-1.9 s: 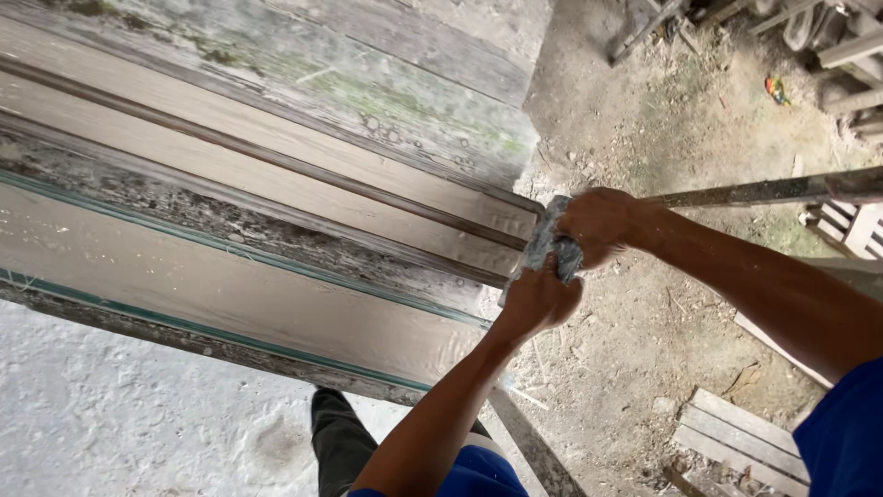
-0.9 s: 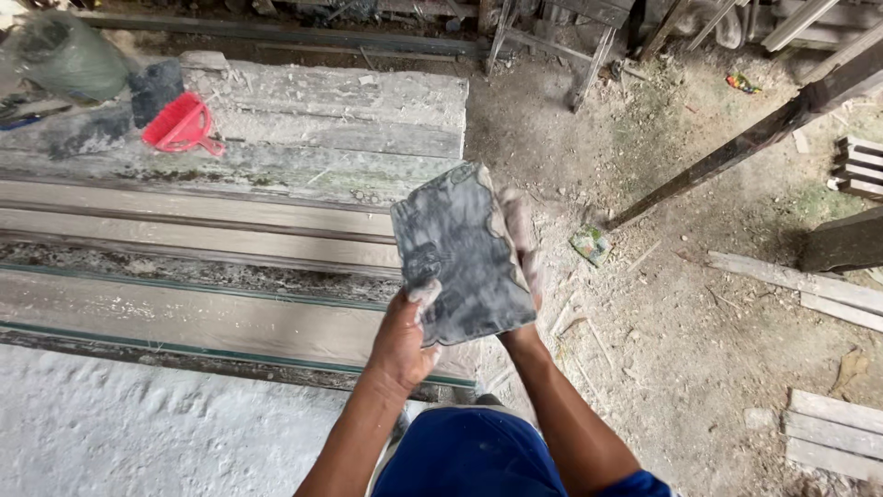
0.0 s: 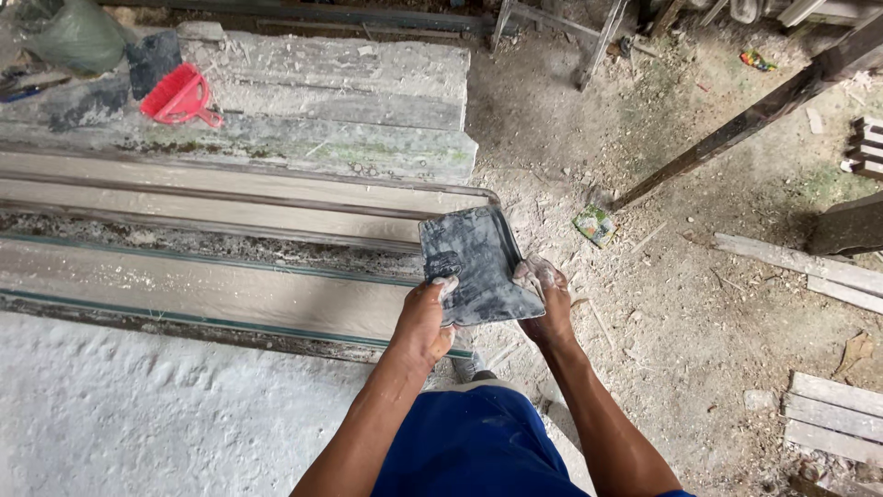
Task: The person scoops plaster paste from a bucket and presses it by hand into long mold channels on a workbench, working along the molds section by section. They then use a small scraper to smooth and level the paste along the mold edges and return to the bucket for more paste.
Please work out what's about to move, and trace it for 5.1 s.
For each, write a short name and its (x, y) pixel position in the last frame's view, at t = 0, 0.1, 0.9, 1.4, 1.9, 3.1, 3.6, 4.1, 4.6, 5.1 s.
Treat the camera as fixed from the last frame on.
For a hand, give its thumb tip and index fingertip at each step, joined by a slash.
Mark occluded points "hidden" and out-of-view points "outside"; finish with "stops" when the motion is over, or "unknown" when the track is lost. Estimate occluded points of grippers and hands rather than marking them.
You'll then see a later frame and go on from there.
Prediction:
wide gray rectangular scraper plate: (477, 265) (466, 258) (491, 259) (316, 282) (184, 341) outside outside outside stops
left hand: (444, 279)/(456, 275) (441, 275)/(450, 272) (460, 274)/(468, 266) (306, 331)/(306, 323) (203, 378)/(220, 360) outside outside outside outside outside
right hand: (542, 273)/(528, 272) (547, 282)/(531, 285) (567, 242)/(528, 244) (604, 325)/(606, 341) (350, 222)/(353, 219) outside outside outside outside outside

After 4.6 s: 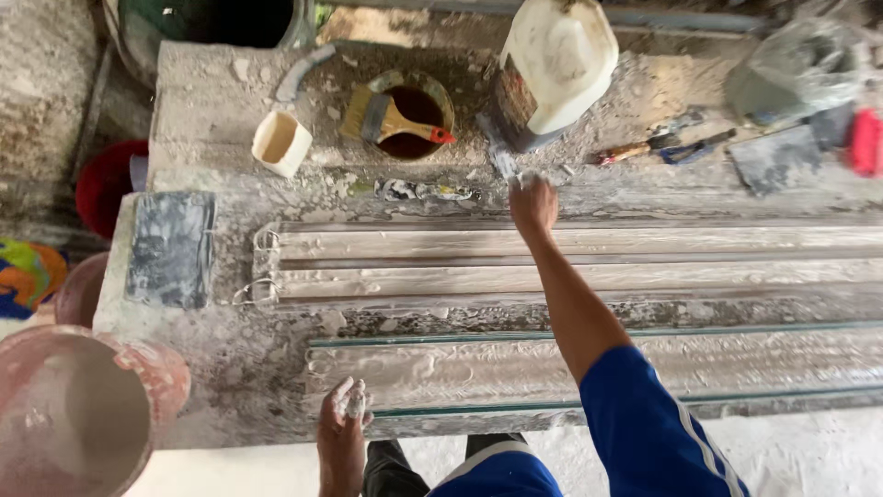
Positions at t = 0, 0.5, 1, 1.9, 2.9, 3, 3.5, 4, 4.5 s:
small narrow gray scraper: (502, 159) hidden hidden (224, 355) (251, 338) (267, 346) (278, 353) (341, 354) (487, 353)
left hand: (356, 396)/(350, 381) (399, 396)/(381, 378) (311, 407)/(307, 387) (289, 374)/(267, 364) (295, 373)/(276, 360) (300, 381)/(287, 365) (310, 382)/(292, 365) (363, 375)/(358, 362) (478, 364)/(499, 369)
right hand: (509, 170)/(524, 173) (492, 185)/(501, 189) (360, 297)/(353, 292) (342, 374)/(324, 348) (350, 325)/(368, 318) (316, 306)/(319, 271) (303, 290)/(310, 281) (367, 289)/(378, 286) (483, 285)/(482, 280)

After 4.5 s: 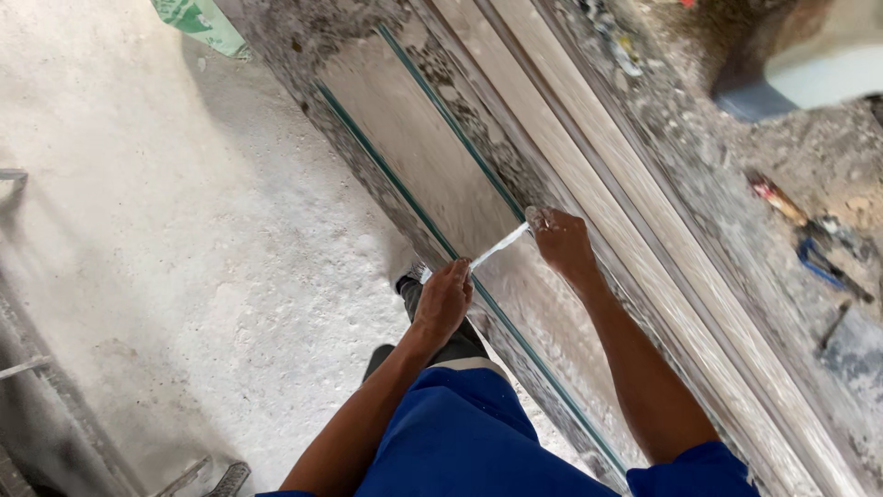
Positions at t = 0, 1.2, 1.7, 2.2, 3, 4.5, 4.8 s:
small narrow gray scraper: (498, 246) outside outside outside outside outside outside
left hand: (462, 261)/(472, 283) outside outside outside outside outside outside
right hand: (533, 215)/(535, 214) outside/(752, 495) outside outside outside outside outside

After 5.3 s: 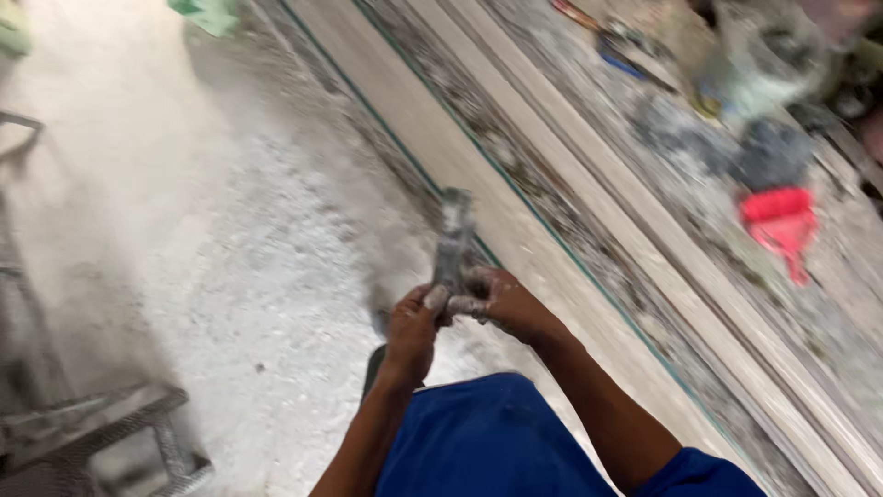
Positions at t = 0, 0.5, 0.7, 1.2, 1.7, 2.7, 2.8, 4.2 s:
small narrow gray scraper: (453, 246) (302, 118) (222, 86) outside hidden hidden hidden hidden
left hand: (441, 295)/(449, 295) (286, 161)/(298, 163) (216, 119)/(230, 122) outside outside outside outside outside
right hand: (460, 292)/(461, 287) (343, 68)/(341, 58) (280, 8)/(285, 1) outside outside outside outside outside

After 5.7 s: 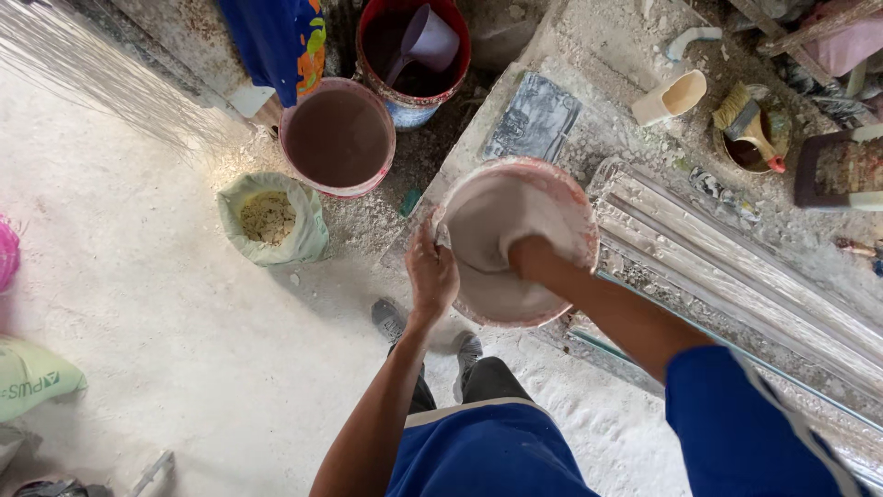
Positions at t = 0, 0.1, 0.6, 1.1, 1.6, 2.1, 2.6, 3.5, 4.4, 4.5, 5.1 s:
plaster-coated salmon-red bucket: (515, 242) (513, 242) (516, 247) (523, 247) (529, 246) (528, 242) (533, 245) (526, 242) (558, 256) (572, 262) (699, 336)
left hand: (437, 247)/(431, 210) (439, 246)/(434, 209) (442, 250)/(435, 213) (451, 246)/(442, 210) (460, 229)/(459, 197) (459, 223)/(458, 199) (459, 218)/(462, 199) (476, 262)/(474, 250) (541, 286)/(540, 274) (558, 293)/(557, 282) (699, 367)/(703, 356)
right hand: (491, 257)/(498, 257) (481, 237)/(489, 237) (473, 239)/(482, 240) (466, 251)/(475, 251) (510, 217)/(521, 218) (514, 212)/(525, 219) (507, 190)/(499, 202) (571, 240)/(572, 242) (580, 242)/(582, 250) (594, 245)/(595, 252) (709, 307)/(707, 308)

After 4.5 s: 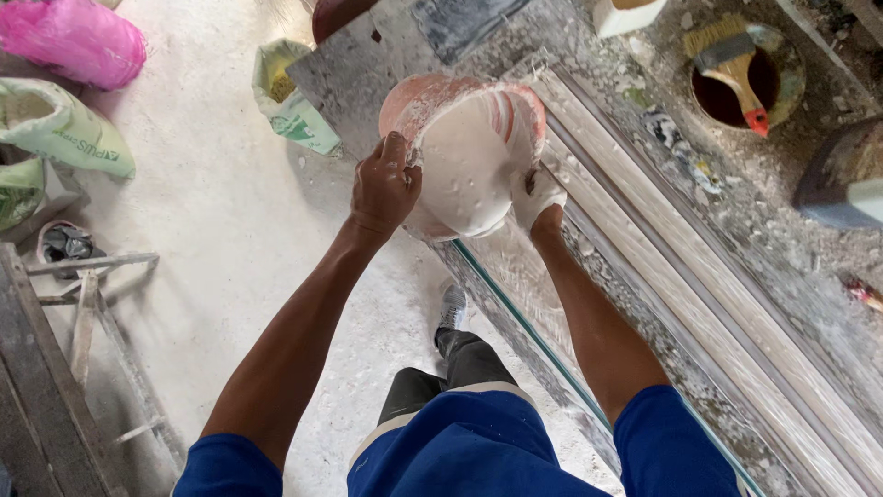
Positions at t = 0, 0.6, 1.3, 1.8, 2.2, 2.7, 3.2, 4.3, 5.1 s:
plaster-coated salmon-red bucket: (461, 156) (584, 310) outside outside outside outside outside outside (643, 76)
left hand: (412, 159)/(407, 137) (550, 326)/(549, 303) outside outside outside outside outside outside (599, 156)/(598, 157)
right hand: (511, 168)/(518, 185) (628, 301)/(634, 311) outside outside outside outside outside outside (661, 130)/(655, 150)

